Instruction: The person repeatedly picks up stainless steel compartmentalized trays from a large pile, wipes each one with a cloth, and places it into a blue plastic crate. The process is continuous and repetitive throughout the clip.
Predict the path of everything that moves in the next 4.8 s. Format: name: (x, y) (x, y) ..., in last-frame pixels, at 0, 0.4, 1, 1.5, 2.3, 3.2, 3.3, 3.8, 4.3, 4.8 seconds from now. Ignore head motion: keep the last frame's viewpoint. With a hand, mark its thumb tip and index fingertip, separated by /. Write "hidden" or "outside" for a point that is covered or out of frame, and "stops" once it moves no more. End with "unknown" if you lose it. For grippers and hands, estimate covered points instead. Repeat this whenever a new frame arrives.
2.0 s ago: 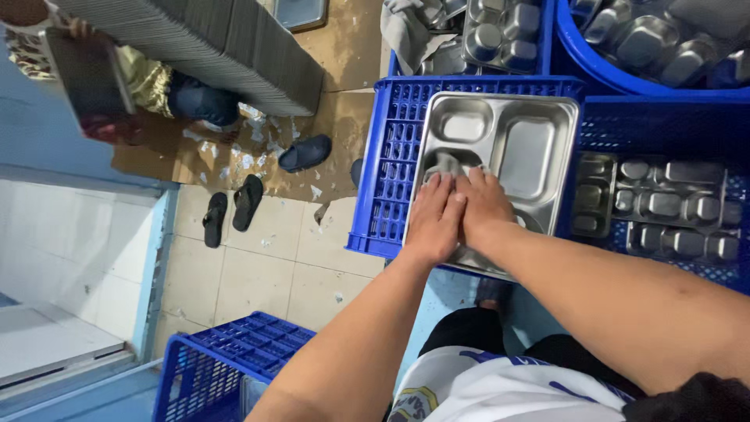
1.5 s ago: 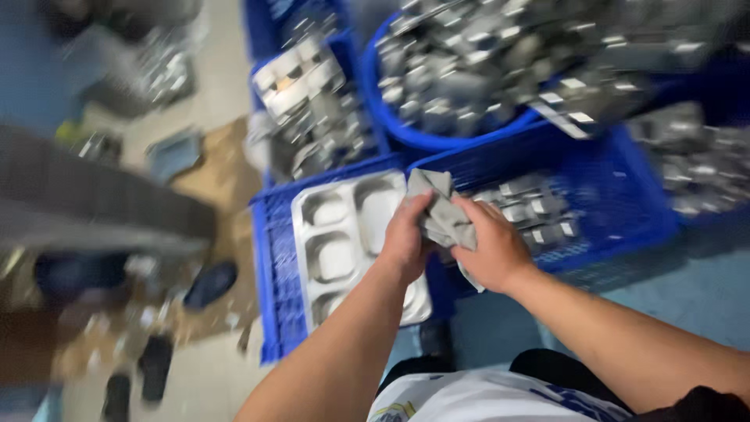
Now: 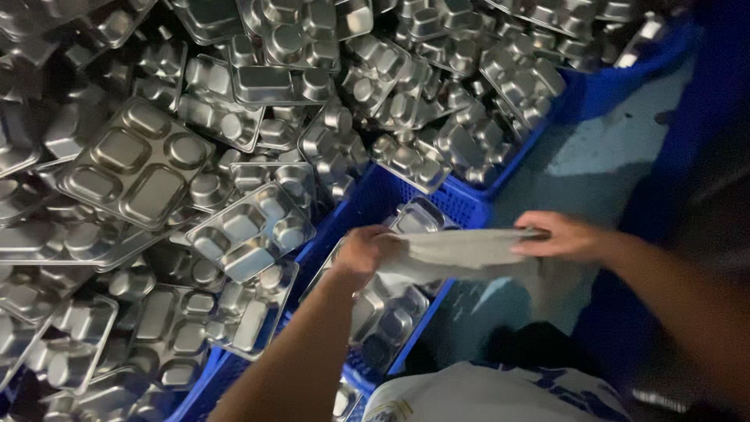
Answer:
grey wiping cloth: (463, 252) (510, 168) (515, 138) (562, 69) (324, 153) (326, 399) (271, 329) (288, 343) (61, 382) (255, 392)
steel compartment tray: (523, 77) (523, 77) (474, 75) (509, 74) (306, 177) (138, 354) (128, 390) outside outside outside
left hand: (401, 243)/(403, 243) (510, 156)/(513, 149) (434, 57)/(421, 73) (480, 56)/(497, 60) (312, 160)/(303, 142) outside/(66, 309) outside/(55, 333) outside outside outside
right hand: (517, 250)/(519, 238) (509, 135)/(493, 155) (552, 124)/(530, 133) (583, 53)/(554, 64) (319, 167)/(297, 129) (285, 346)/(295, 310) (259, 365)/(270, 302) (283, 330)/(299, 318) outside/(99, 344) (162, 330)/(192, 342)

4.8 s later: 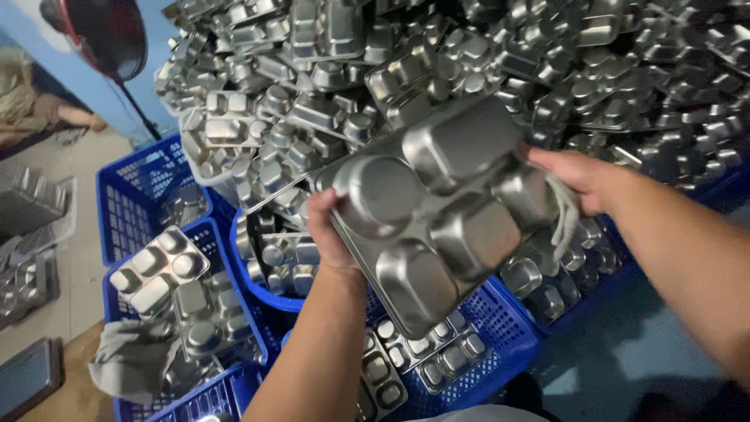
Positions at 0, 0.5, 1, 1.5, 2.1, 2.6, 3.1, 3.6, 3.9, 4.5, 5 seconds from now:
grey wiping cloth: (562, 217) (425, 323) (515, 244) (557, 157) (548, 97) (471, 153) (418, 243) (344, 410) outside (319, 395) (470, 323)
steel compartment tray: (436, 211) (405, 184) (497, 173) (499, 174) (594, 173) (567, 191) (468, 236) (271, 374) outside outside outside
left hand: (331, 192)/(373, 166) (358, 162)/(379, 157) (480, 212)/(439, 145) (421, 198)/(435, 192) (483, 202)/(487, 180) (453, 185)/(475, 189) (369, 243)/(389, 221) (282, 391)/(247, 388) outside outside (455, 305)/(463, 304)
right hand: (525, 144)/(508, 174) (455, 241)/(434, 265) (535, 167)/(527, 177) (571, 111)/(553, 125) (538, 126)/(547, 125) (486, 190)/(494, 186) (424, 231)/(413, 223) (324, 388)/(311, 399) (270, 400)/(260, 417) (327, 364)/(305, 364) (485, 289)/(474, 278)

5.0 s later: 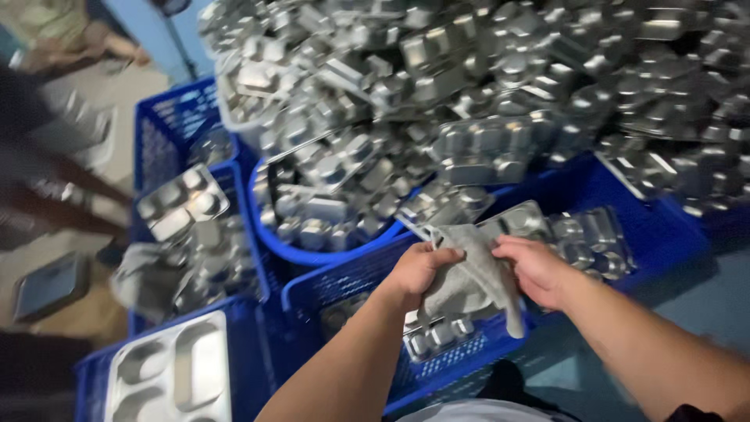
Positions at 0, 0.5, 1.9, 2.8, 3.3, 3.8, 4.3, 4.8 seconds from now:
grey wiping cloth: (471, 275) (603, 274) outside outside outside outside stops
left hand: (461, 253)/(467, 255) (571, 257)/(572, 254) outside (745, 143)/(693, 143) (665, 180)/(626, 186) (719, 114)/(675, 103) outside/(724, 1) outside
right hand: (493, 246)/(483, 235) (618, 259)/(599, 259) outside outside outside/(740, 116) (748, 57)/(734, 59) outside outside

